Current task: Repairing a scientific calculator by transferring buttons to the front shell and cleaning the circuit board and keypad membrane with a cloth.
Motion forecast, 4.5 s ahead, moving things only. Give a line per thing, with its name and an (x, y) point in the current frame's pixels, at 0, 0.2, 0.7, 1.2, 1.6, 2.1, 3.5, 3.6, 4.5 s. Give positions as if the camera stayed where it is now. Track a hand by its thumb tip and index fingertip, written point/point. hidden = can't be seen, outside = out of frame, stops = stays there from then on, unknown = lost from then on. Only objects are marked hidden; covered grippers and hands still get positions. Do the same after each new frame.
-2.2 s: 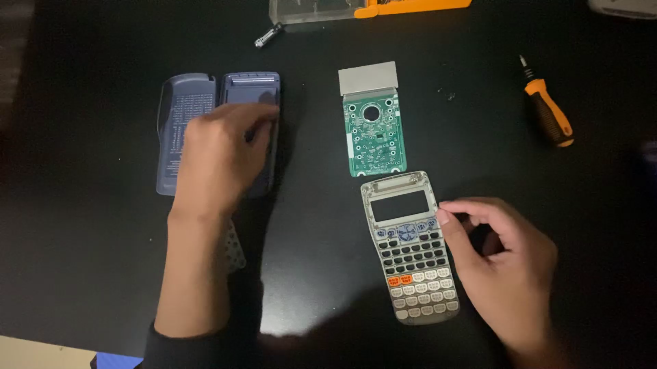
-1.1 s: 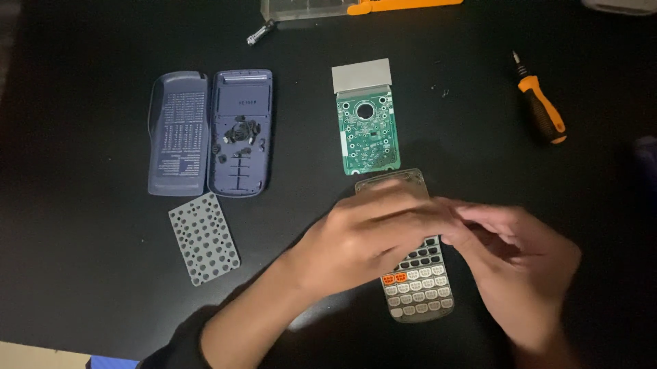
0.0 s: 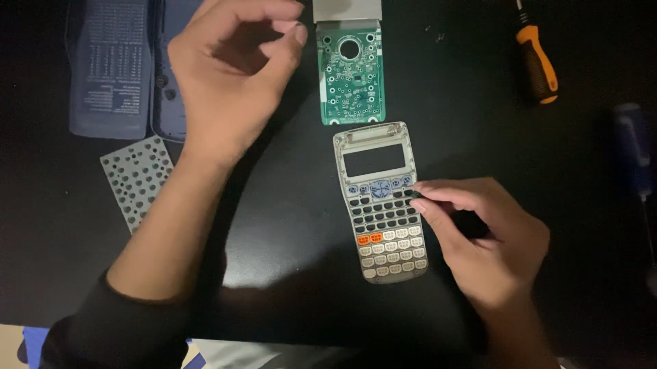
small black calculator button: hidden hidden hidden hidden (421, 208) (421, 221) (409, 225) (413, 213) (409, 183)
left hand: (290, 24)/(294, 15) (292, 23)/(296, 23) (299, 21)/(296, 29) (375, 104)/(367, 109) (414, 219)/(432, 166) (411, 218)/(433, 171) (399, 228)/(427, 170) (389, 196)/(409, 147) unknown
right hand: (412, 200)/(422, 193) (408, 199)/(424, 187) (397, 204)/(420, 181) (441, 180)/(450, 175) (420, 211)/(423, 199) (414, 221)/(425, 216) (404, 219)/(413, 222) (414, 210)/(417, 204) (415, 191)/(417, 175)

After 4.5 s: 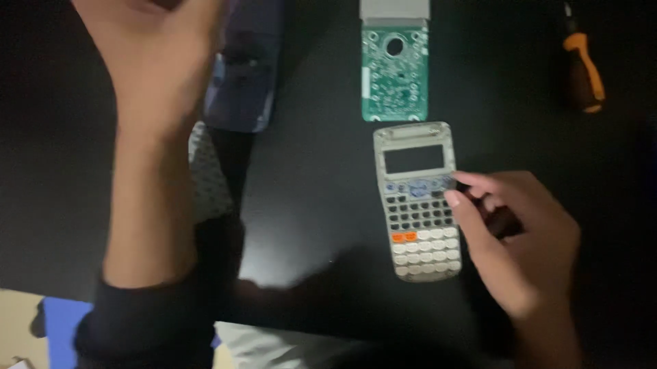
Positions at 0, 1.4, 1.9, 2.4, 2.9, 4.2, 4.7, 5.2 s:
small black calculator button: hidden hidden (344, 51) (493, 194) (460, 195) hidden (449, 180) (410, 200)
right hand: (455, 193)/(458, 178) (457, 188)/(462, 178) (480, 186)/(475, 181) (473, 206)/(495, 191) (458, 198)/(486, 188) (481, 181)/(488, 163) (456, 185)/(459, 172) (416, 197)/(420, 192)

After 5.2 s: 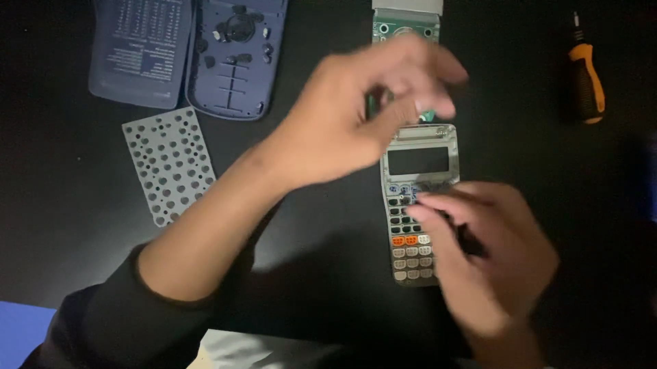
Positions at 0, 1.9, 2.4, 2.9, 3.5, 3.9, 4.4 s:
left hand: (428, 98)/(449, 104) (233, 21)/outside (241, 19)/outside (238, 15)/(254, 1) (233, 16)/outside (210, 13)/(241, 23) (231, 16)/(238, 19)

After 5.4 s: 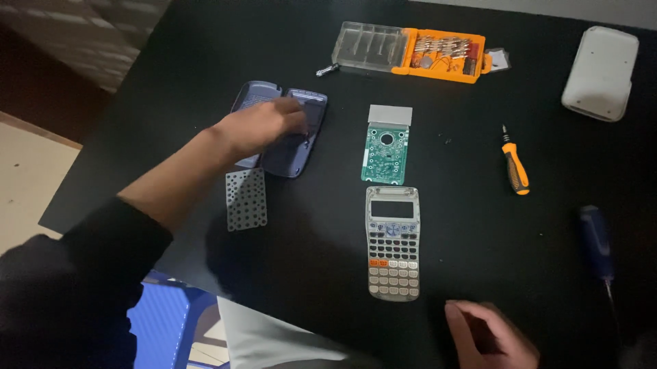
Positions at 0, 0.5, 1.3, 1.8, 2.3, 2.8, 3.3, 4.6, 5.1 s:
small black calculator button: hidden hidden (340, 212) (337, 209) (334, 206) (334, 206) (331, 206) (353, 248) (351, 245)
small black calculator button: hidden hidden hidden hidden (347, 216) (347, 216) hidden (442, 275) (446, 267)
left hand: (297, 127)/(300, 135) (291, 117)/(293, 123) (335, 217)/(340, 209) (333, 215)/(340, 206) (328, 206)/(331, 197) (327, 213)/(328, 198) (324, 212)/(329, 196) (348, 253)/(352, 243) (346, 251)/(349, 239)
right hand: (458, 363)/(454, 299) (447, 301)/(440, 301) (445, 298)/(441, 299) (443, 300)/(441, 299) (441, 302)/(436, 303) (443, 298)/(443, 296) (347, 221)/(341, 206) (449, 282)/(441, 269) (442, 272)/(454, 268)

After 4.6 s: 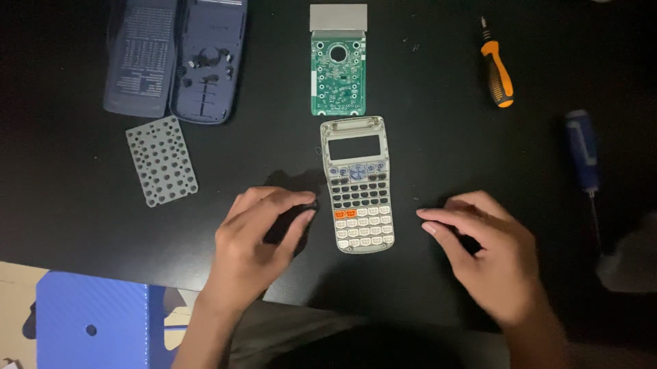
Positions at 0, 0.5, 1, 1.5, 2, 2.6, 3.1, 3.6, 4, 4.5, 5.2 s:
small black calculator button: (313, 205) (310, 203) (313, 207) (335, 194) (373, 184) hidden hidden hidden hidden hidden hidden
small black calculator button: (420, 218) (424, 209) (371, 182) hidden hidden hidden hidden hidden hidden hidden hidden
small black calculator button: (318, 150) (318, 150) (318, 150) (318, 150) hidden hidden hidden (319, 154) (355, 178) stops
left hand: (308, 213)/(311, 201) (305, 212)/(306, 197) (308, 215)/(308, 205) (328, 201)/(331, 191) (367, 189)/(370, 175) (320, 164)/(322, 147) (330, 181)/(334, 162) (315, 157)/(316, 145) (345, 190)/(352, 172) (342, 193)/(358, 179) (359, 192)/(356, 187)
right hand: (429, 225)/(419, 212) (421, 216)/(434, 210) (367, 187)/(378, 184) (400, 173)/(398, 173) (403, 174)/(399, 173) (381, 185)/(391, 172) (378, 183)/(386, 173) (391, 179)/(391, 177) (397, 176)/(395, 174) stops

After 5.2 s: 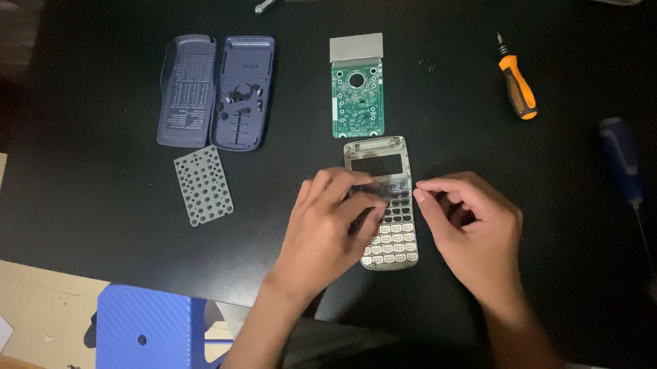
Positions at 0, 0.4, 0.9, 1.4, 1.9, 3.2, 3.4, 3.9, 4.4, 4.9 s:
small black calculator button: hidden hidden hidden hidden hidden (398, 220) (406, 237) (408, 239) (385, 208) (376, 204)
small black calculator button: hidden hidden hidden hidden hidden hidden hidden (360, 240) (325, 217) (323, 217)
left hand: (381, 208)/(378, 204) (378, 210)/(379, 204) (382, 215)/(379, 210) (393, 227)/(381, 211) (227, 123)/(233, 95) (385, 218)/(388, 206) (397, 245)/(401, 231) (353, 245)/(356, 235) (321, 228)/(324, 200) (328, 228)/(319, 196)
right hand: (421, 192)/(418, 191) (421, 192)/(418, 189) (421, 192)/(417, 189) (422, 193)/(418, 190) (422, 194)/(417, 189) (406, 235)/(408, 221) (406, 247)/(406, 236) (413, 246)/(410, 235) (394, 209)/(389, 204) (386, 205)/(379, 195)

